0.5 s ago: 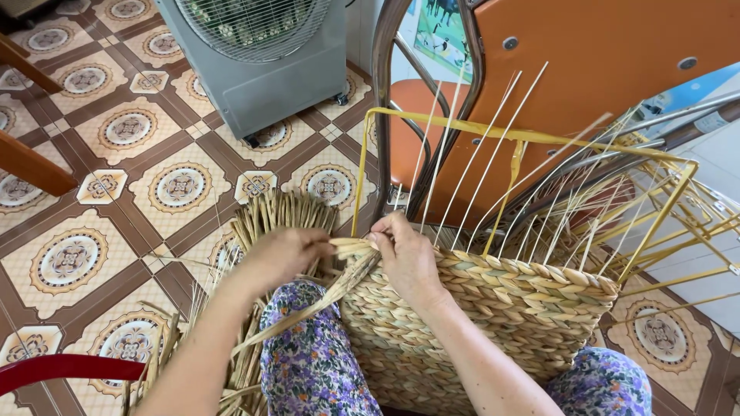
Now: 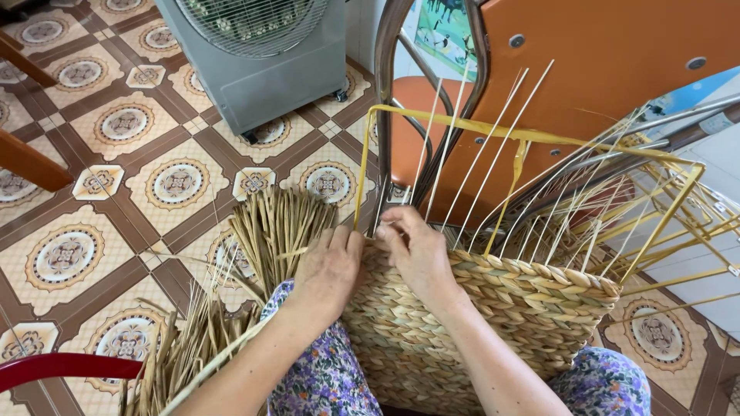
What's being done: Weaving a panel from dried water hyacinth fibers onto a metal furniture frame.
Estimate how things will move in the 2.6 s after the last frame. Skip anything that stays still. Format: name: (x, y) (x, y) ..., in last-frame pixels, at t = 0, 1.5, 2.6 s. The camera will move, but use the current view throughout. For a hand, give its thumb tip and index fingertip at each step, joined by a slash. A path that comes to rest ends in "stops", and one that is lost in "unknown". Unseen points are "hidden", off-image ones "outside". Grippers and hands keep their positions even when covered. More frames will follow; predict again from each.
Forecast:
long dried water hyacinth strand: (237, 344) (289, 94) (272, 227)
left hand: (348, 263)/(353, 247) (346, 211)/(367, 203) (213, 208)/(233, 210)
right hand: (385, 234)/(385, 220) (359, 228)/(369, 222) (392, 252)/(384, 244)

